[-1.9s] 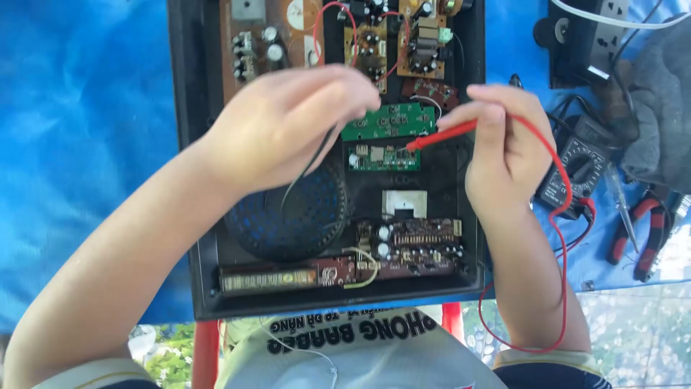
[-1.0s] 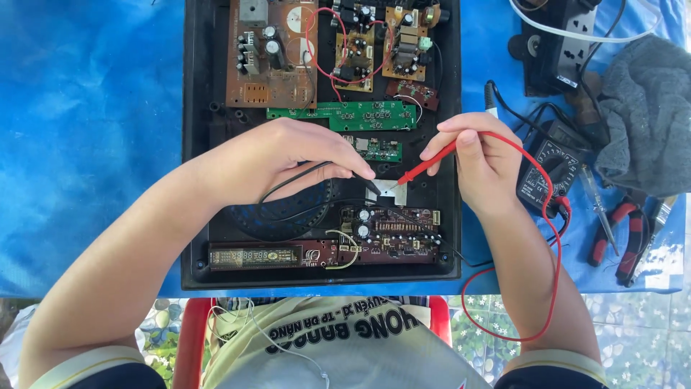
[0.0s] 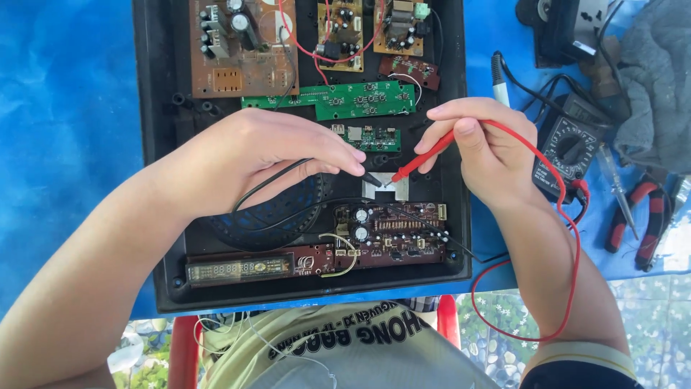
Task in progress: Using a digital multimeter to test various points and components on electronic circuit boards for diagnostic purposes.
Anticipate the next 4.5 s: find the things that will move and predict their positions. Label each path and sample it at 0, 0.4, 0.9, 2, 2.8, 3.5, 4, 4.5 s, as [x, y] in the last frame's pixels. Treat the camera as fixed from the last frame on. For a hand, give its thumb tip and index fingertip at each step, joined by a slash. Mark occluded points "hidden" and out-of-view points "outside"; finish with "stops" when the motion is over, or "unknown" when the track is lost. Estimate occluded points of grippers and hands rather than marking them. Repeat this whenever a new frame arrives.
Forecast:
red multimeter probe: [423, 158] [423, 158] [425, 158] [445, 166] [453, 188] [446, 201] [445, 206] [457, 186]
black multimeter probe: [366, 176] [365, 179] [366, 174] [358, 182] [383, 213] [391, 220] [412, 213] [423, 191]
left hand: [324, 172]/[359, 172] [324, 182]/[357, 177] [324, 174]/[362, 174] [338, 185]/[367, 171] [340, 215]/[394, 219] [356, 231]/[398, 232] [371, 222]/[419, 221] [387, 198]/[426, 200]
right hand: [462, 121]/[433, 116] [466, 120]/[438, 113] [469, 128]/[439, 122] [459, 140]/[458, 101] [476, 162]/[437, 176] [467, 187]/[443, 199] [470, 195]/[443, 204] [473, 170]/[447, 190]

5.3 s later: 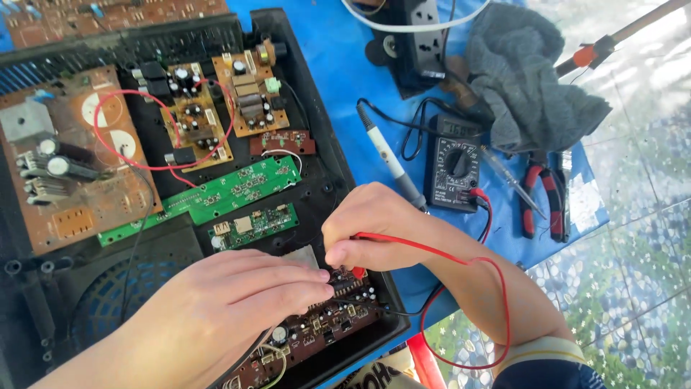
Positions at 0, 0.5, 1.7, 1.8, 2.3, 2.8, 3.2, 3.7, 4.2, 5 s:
red multimeter probe: [358, 268] [350, 273] [343, 274] [342, 275] [342, 276] [342, 277] [342, 279] [338, 289] [338, 282] [333, 291]
black multimeter probe: [329, 282] [327, 287] [310, 298] [317, 293] [313, 296] [314, 298] [311, 299] [309, 301] [298, 305] [309, 310]
left hand: [298, 313]/[329, 293] [288, 310]/[316, 297] [289, 302]/[279, 295] [298, 291]/[283, 289] [293, 301]/[285, 283] [292, 302]/[281, 298] [296, 296]/[286, 293] [302, 301]/[284, 300] [294, 314]/[296, 307] [296, 318]/[293, 319]
right hand: [329, 258]/[337, 260] [326, 269]/[335, 270] [321, 274]/[321, 270] [321, 275]/[319, 271] [320, 275]/[323, 272] [324, 274]/[319, 271] [325, 274]/[324, 272] [339, 281]/[331, 280] [340, 271]/[329, 274] [339, 305]/[325, 288]

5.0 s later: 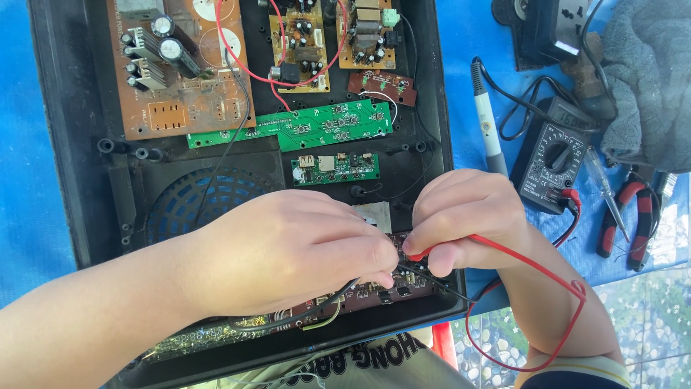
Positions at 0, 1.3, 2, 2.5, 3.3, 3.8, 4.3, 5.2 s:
red multimeter probe: [421, 254] [435, 267] [434, 269] [432, 265] [410, 260] [406, 262] [421, 246] [459, 257]
black multimeter probe: [395, 266] [386, 277] [386, 267] [374, 268] [387, 270] [388, 271] [382, 267] hidden
left hand: [379, 270]/[378, 271] [379, 274]/[378, 309] [367, 275]/[386, 286] [388, 282]/[388, 289] [377, 276]/[393, 286] [373, 286]/[392, 288] [375, 273]/[397, 281] [389, 308]/[403, 300]
right hand: [434, 270]/[407, 249] [421, 302]/[397, 269] [423, 302]/[395, 268] [428, 294]/[401, 263] [429, 285]/[403, 257] [418, 282]/[403, 257] [433, 253]/[431, 243] [455, 276]/[443, 259]

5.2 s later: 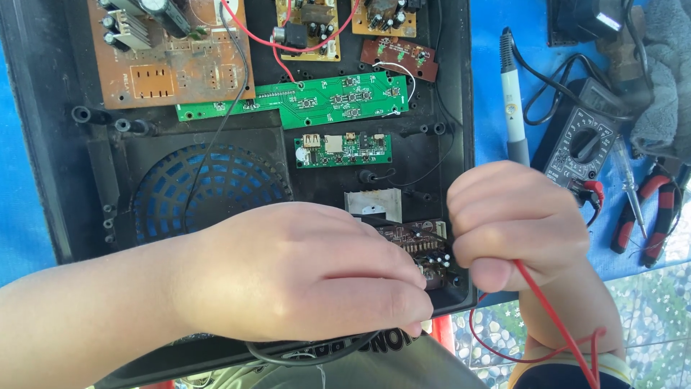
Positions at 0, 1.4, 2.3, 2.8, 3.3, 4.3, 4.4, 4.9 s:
red multimeter probe: [486, 257] [468, 278] [462, 291] [472, 300] [436, 271] [438, 268] [437, 267] [457, 251]
black multimeter probe: hidden [424, 277] [434, 300] [434, 292] [436, 292] [416, 287] [414, 287] hidden
left hand: [404, 310]/[420, 303] [421, 338]/[413, 333] [425, 329]/[405, 334] [426, 323]/[405, 329] [421, 312]/[432, 319] [424, 299]/[428, 305] [423, 296]/[423, 302] [401, 281]/[429, 279]
right hand: [486, 282]/[463, 256] [477, 313]/[440, 275] [468, 330]/[436, 294] [480, 350]/[446, 304] [493, 323]/[449, 287] [517, 330]/[451, 278] [519, 320]/[451, 275] [448, 271]/[437, 253]

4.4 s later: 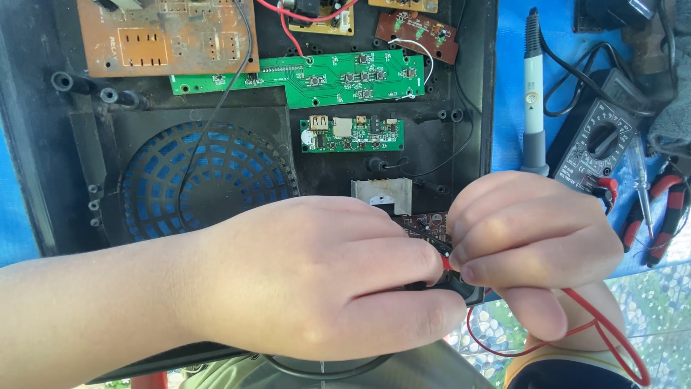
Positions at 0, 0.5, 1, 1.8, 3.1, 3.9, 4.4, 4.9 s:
red multimeter probe: [450, 264] [472, 248] [470, 245] [475, 244] [458, 240] [477, 260] [481, 272] [478, 268]
black multimeter probe: [428, 285] hidden hidden hidden hidden [443, 279] [448, 287] hidden
left hand: [437, 295]/[437, 302] [411, 277]/[443, 277] [426, 276]/[416, 282] [424, 270]/[447, 268] [418, 268]/[438, 261] [422, 285]/[427, 301] [434, 295]/[428, 306] [425, 274]/[431, 278]
right hand: [542, 326]/[462, 272] [466, 271]/[448, 248] [464, 265]/[439, 246] [470, 267]/[448, 249] [518, 242]/[456, 226] [473, 291]/[442, 255] [475, 313]/[447, 273] [474, 303]/[432, 265]

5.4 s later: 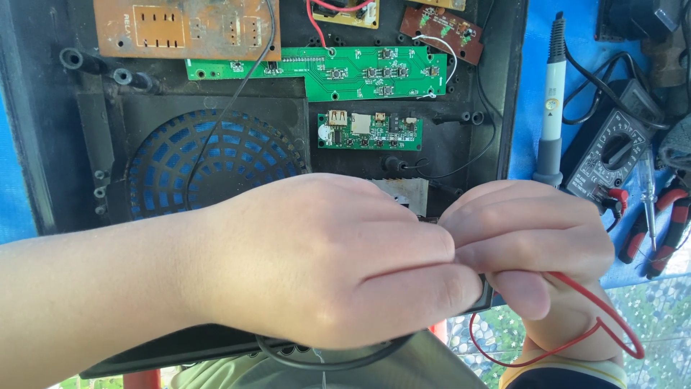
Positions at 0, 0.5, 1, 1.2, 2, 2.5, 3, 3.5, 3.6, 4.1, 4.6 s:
red multimeter probe: [513, 269] [514, 269] [511, 272] [515, 272] [500, 305] [493, 306] [495, 326] hidden hidden hidden hidden
black multimeter probe: hidden hidden [456, 282] [449, 284] [418, 295] [417, 294] hidden hidden hidden hidden hidden
left hand: [453, 281]/[442, 283] [445, 265]/[446, 281] [444, 291]/[423, 300] [443, 279]/[425, 292] [455, 356]/[434, 327] [455, 356]/[437, 323] [467, 362]/[448, 343] [447, 320]/[414, 328] [434, 287]/[410, 311] [438, 272]/[418, 289] [461, 333]/[427, 315]
right hand: [523, 302]/[456, 262] [531, 307]/[460, 260] [547, 304]/[462, 260] [553, 306]/[464, 260] [511, 354]/[436, 298] [507, 370]/[438, 318] [446, 347]/[444, 312] [428, 365]/[440, 331] [430, 360]/[437, 322] [443, 349]/[428, 316] [449, 348]/[455, 323]

